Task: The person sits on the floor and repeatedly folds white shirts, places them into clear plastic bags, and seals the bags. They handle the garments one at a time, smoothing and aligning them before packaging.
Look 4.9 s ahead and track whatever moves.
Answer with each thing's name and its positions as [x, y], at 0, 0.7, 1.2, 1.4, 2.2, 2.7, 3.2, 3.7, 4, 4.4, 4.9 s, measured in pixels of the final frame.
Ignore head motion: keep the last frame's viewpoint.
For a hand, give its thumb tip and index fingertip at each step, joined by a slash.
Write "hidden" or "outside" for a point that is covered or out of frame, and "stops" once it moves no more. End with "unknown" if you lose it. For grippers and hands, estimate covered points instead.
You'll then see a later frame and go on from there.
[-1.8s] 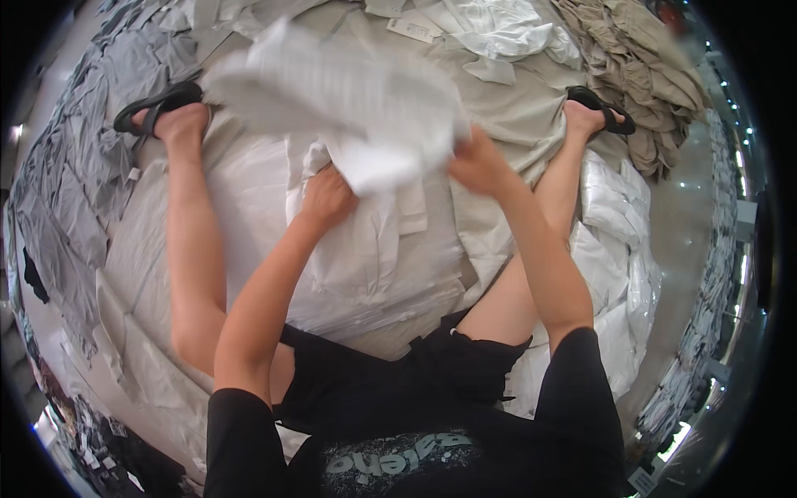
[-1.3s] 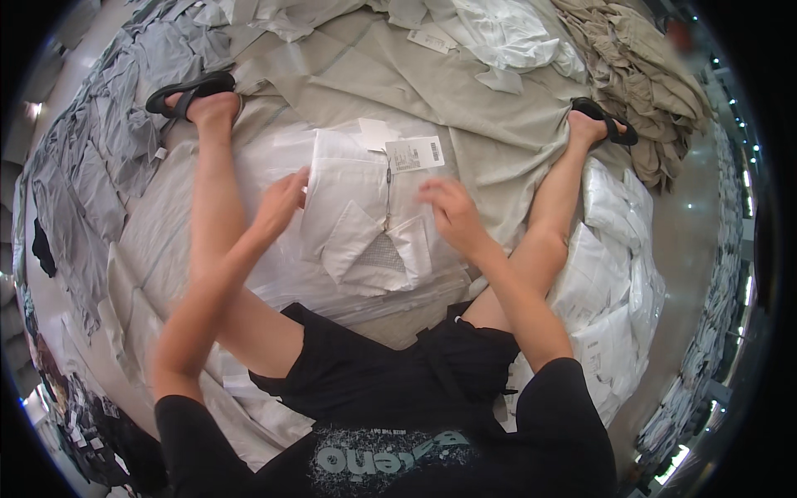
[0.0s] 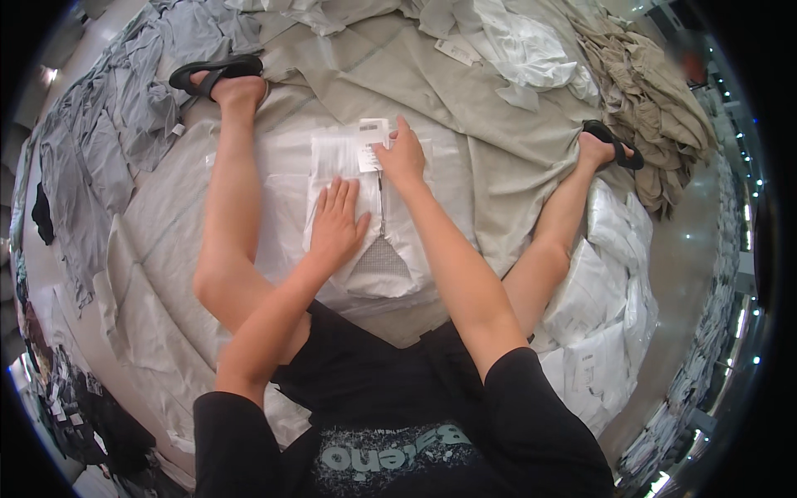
white collared shirt: [370, 212] [376, 220] [372, 220] [374, 223] [384, 230] [398, 205] [492, 212] [481, 236] [398, 267] [397, 303] [411, 253]
left hand: [365, 211]/[355, 179] [353, 170]/[345, 174] [336, 206]/[311, 201] [349, 216]/[327, 206] [371, 245]/[340, 217] [412, 270]/[402, 237] [354, 228]/[353, 200] [366, 253]/[368, 250] [353, 242]/[354, 240] [336, 222]/[343, 227] [343, 249]/[352, 228]
right hand: [374, 147]/[399, 123] [367, 166]/[375, 153] [405, 220]/[436, 201] [408, 220]/[430, 205] [410, 238]/[423, 217] [382, 234]/[410, 204] [500, 209]/[492, 195] [489, 256]/[481, 230] [426, 304]/[403, 261] [432, 326]/[405, 286] [433, 285]/[419, 250]

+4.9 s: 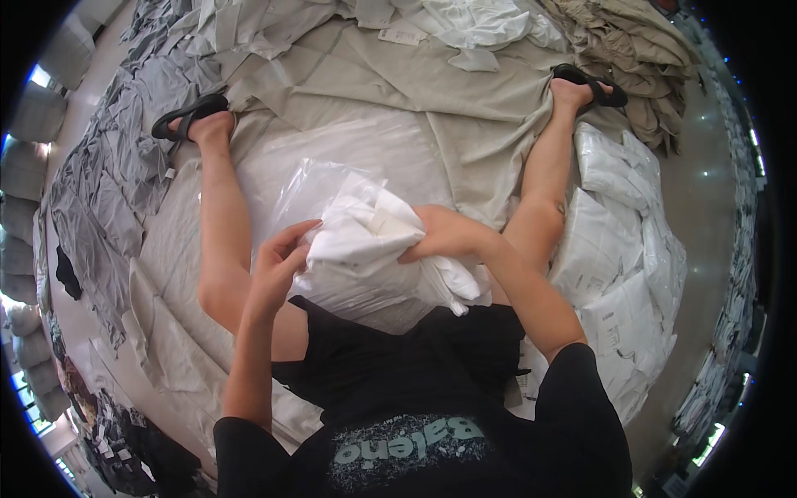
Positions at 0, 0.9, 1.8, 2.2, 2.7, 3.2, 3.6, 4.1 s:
white collared shirt: [380, 237] [373, 208] [373, 195] [360, 158] [370, 142] [361, 136] [363, 134] [366, 130]
clear plastic bag: [330, 224] [354, 164] [363, 164] [360, 154] [370, 142] [364, 138] [367, 133] [368, 131]
left hand: [312, 244]/[319, 223] [340, 230]/[343, 229] [357, 252]/[348, 245] [351, 242]/[334, 228] [365, 216]/[360, 207] [365, 211]/[362, 209] [369, 212]/[368, 211] [376, 202]/[373, 203]
right hand: [406, 264]/[389, 232] [371, 224]/[381, 204] [373, 191]/[384, 171] [354, 178]/[402, 131] [390, 160]/[408, 135] [379, 176]/[375, 149] [352, 161]/[375, 125] [370, 128]/[389, 124]

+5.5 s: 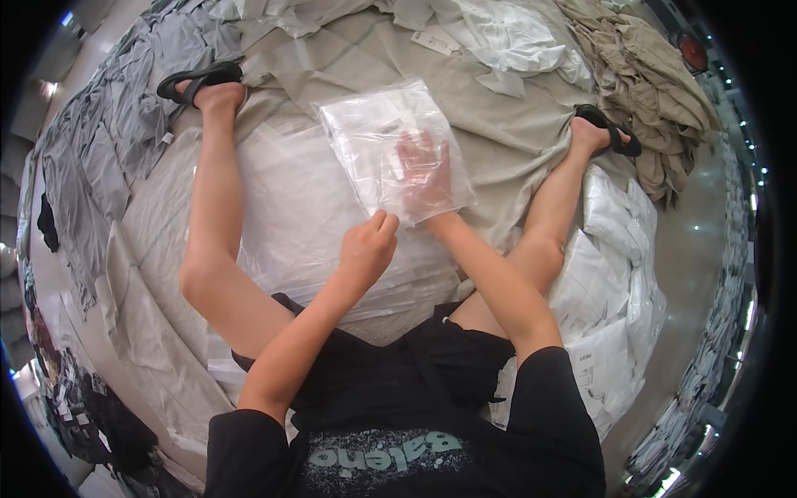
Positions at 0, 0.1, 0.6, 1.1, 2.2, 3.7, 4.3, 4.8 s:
white collared shirt: [390, 149] [392, 148] [392, 154] [393, 156] [380, 217] [593, 203] hidden hidden
clear plastic bag: [394, 152] [396, 151] [395, 155] [396, 157] [378, 209] [593, 203] hidden hidden
left hand: [387, 231]/[388, 229] [388, 234]/[389, 230] [370, 241]/[374, 235] [364, 233]/[369, 227] [416, 156]/[419, 136] [257, 106]/[260, 92] [341, 223]/[341, 192] [351, 216]/[349, 200]
right hand: [398, 175]/[390, 144] [380, 188]/[377, 153] [409, 195]/[440, 162] [469, 207]/[467, 194] [493, 163]/[484, 151] [617, 252]/[634, 233] [507, 145]/[517, 123] [505, 49]/[506, 48]

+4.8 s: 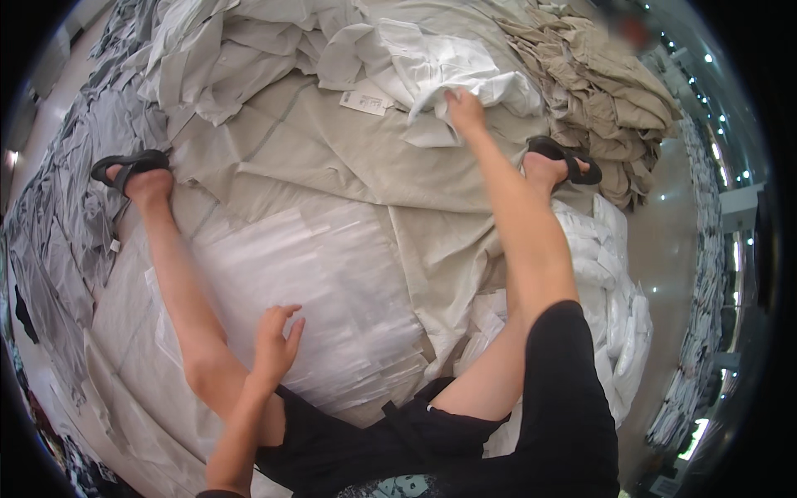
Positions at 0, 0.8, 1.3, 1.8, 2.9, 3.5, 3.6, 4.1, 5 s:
white collared shirt: [448, 75] [367, 310] [364, 299] [352, 312] [387, 223] [321, 246] [312, 232] [323, 239] [351, 247]
left hand: [303, 322]/[298, 307] [294, 342]/[312, 333] [377, 398]/[367, 381] [353, 400]/[347, 395] [136, 233]/[114, 227] [52, 132]/[45, 136] [97, 80]/[85, 79] [197, 284]/[194, 266] [386, 147]/[382, 109]
right hand: [442, 95]/[444, 93] [412, 349]/[387, 332] [382, 350]/[369, 340] [399, 391]/[397, 389] [629, 127]/[618, 101] [579, 75]/[569, 83] [521, 34]/[527, 35] [411, 218]/[421, 190] [381, 166]/[367, 151]

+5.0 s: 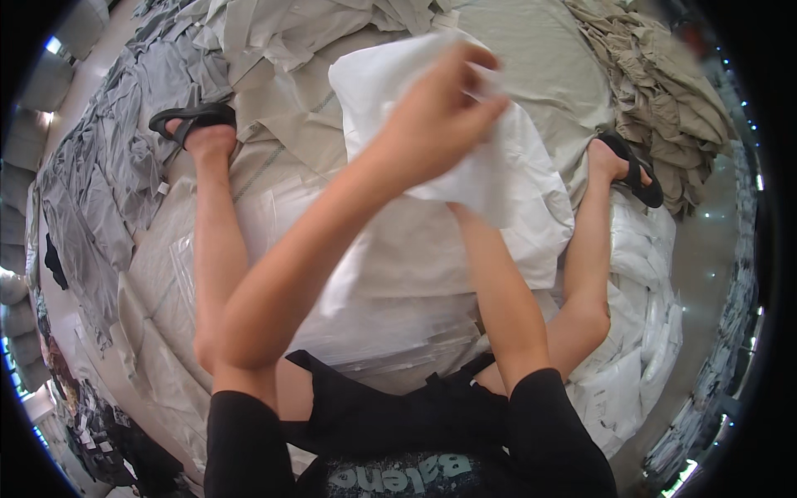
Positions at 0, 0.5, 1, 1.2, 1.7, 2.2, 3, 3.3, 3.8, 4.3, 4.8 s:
white collared shirt: [430, 205] [449, 187] [451, 188] [452, 184] [456, 197] [425, 201] [411, 208] [405, 201] [410, 195] [405, 274] [413, 281]
left hand: [495, 108]/[491, 71] [401, 208]/[405, 191] [394, 134]/[401, 107] [381, 129]/[387, 110] [411, 158]/[424, 131] [385, 171]/[395, 165] [363, 204]/[367, 193] [410, 212]/[415, 186] [440, 233]/[445, 202] [375, 253]/[380, 229] [353, 250]/[359, 254]
right hand: [466, 129]/[450, 113] [488, 181]/[532, 156] [544, 174]/[530, 167] [526, 274]/[498, 254] [540, 226]/[561, 195] [442, 223]/[443, 187] [426, 302]/[431, 311] [463, 201]/[465, 194] [441, 81]/[444, 83] [480, 320]/[466, 324] [475, 260]/[482, 242]

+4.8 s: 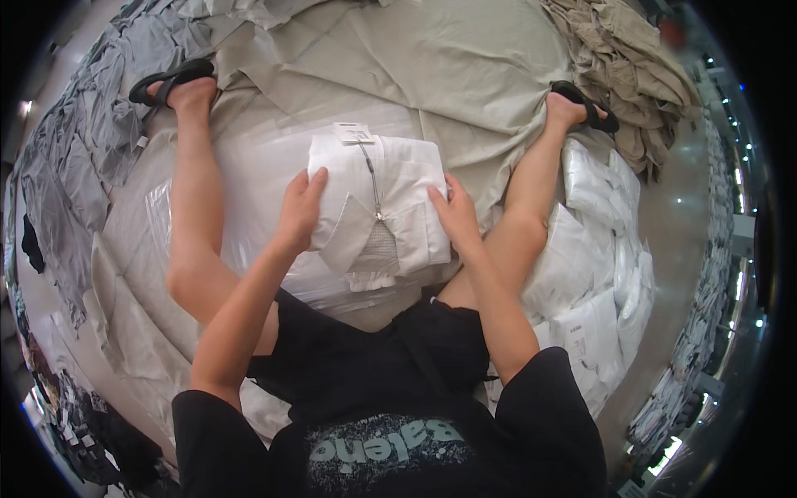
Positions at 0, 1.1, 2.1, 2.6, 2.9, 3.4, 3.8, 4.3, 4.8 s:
white collared shirt: [377, 209] [363, 231] [374, 216] [374, 222] [373, 225] [372, 195] [401, 199] [402, 195] [413, 190]
clear plastic bag: hidden hidden hidden hidden hidden [292, 232] [292, 232] [301, 240] [311, 223]
left hand: [320, 177]/[326, 185] [323, 218]/[296, 212] [334, 202]/[320, 206] [347, 243]/[325, 218] [353, 247]/[330, 228] [390, 264]/[360, 221] [288, 251]/[278, 219] [350, 160]/[352, 145] [293, 254]/[290, 253]
right hand: [436, 189]/[443, 176] [338, 178]/[354, 162] [410, 214]/[430, 196] [409, 220]/[424, 208] [399, 233]/[416, 204] [358, 235]/[384, 197] [400, 208]/[411, 188] [405, 204]/[409, 184] [414, 193]/[420, 170]

